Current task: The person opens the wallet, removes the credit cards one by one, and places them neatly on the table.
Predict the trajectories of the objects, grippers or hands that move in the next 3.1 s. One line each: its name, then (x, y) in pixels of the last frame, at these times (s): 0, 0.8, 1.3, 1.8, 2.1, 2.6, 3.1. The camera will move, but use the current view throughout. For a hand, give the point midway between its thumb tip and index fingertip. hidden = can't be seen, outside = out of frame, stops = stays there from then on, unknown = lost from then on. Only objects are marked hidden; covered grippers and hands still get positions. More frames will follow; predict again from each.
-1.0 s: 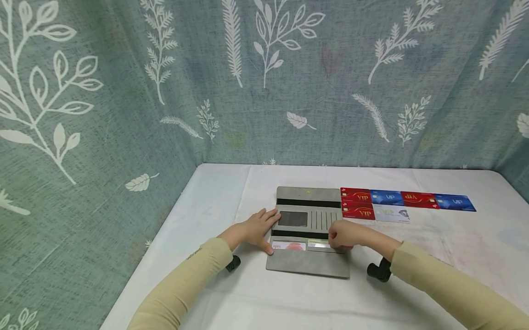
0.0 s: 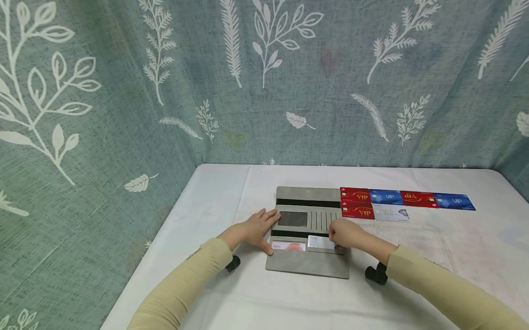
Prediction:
white VIP card: (323, 243) (325, 240) (325, 240) (326, 237) (328, 231) (340, 227) (356, 224)
right hand: (322, 239) (323, 237) (325, 239) (325, 232) (327, 224) (340, 220) (356, 217)

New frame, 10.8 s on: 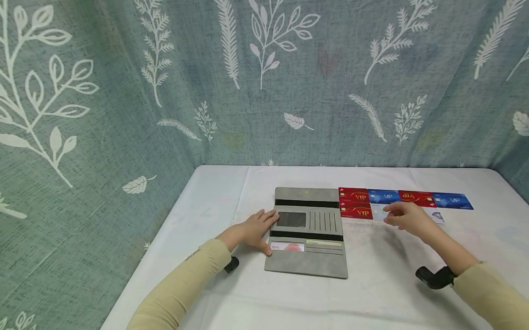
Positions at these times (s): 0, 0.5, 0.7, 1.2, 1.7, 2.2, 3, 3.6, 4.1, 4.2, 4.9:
right hand: (372, 216) (357, 227) (351, 232) (333, 239) (325, 244) (323, 245) (322, 244) (323, 236) (322, 230) (322, 231) (325, 233)

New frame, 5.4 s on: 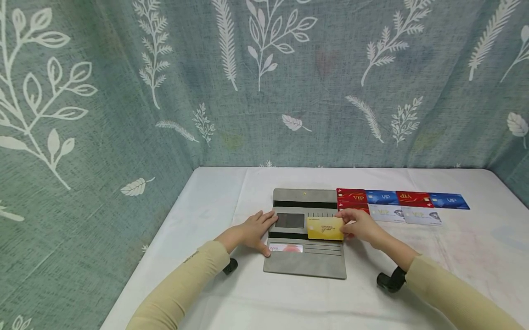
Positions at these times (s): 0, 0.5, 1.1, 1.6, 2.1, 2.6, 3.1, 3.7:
yellow card: (326, 228) (338, 227) (348, 226) (360, 227) (368, 225) (380, 224) (393, 224) (408, 223)
right hand: (326, 222) (338, 220) (349, 220) (360, 220) (369, 218) (381, 218) (395, 218) (411, 216)

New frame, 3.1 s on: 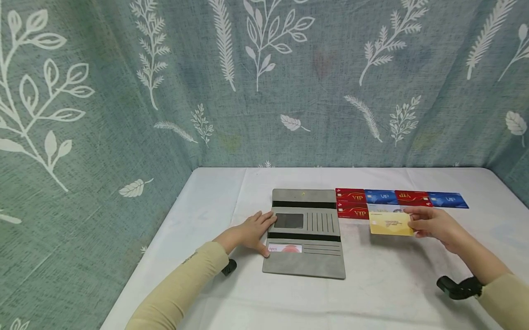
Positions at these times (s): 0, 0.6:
yellow card: (392, 224) (407, 223)
right hand: (394, 217) (410, 216)

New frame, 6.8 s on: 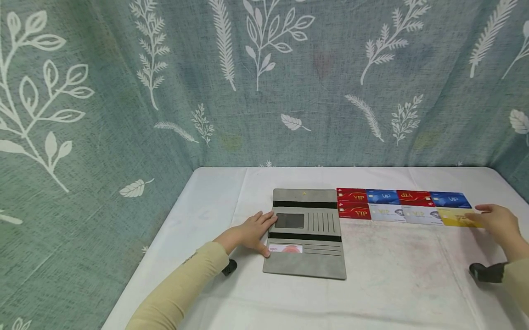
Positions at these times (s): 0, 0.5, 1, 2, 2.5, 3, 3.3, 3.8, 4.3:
right hand: (463, 212) (416, 203) (385, 210) (345, 221) (330, 228) (313, 236) (304, 242) (290, 249) (287, 251)

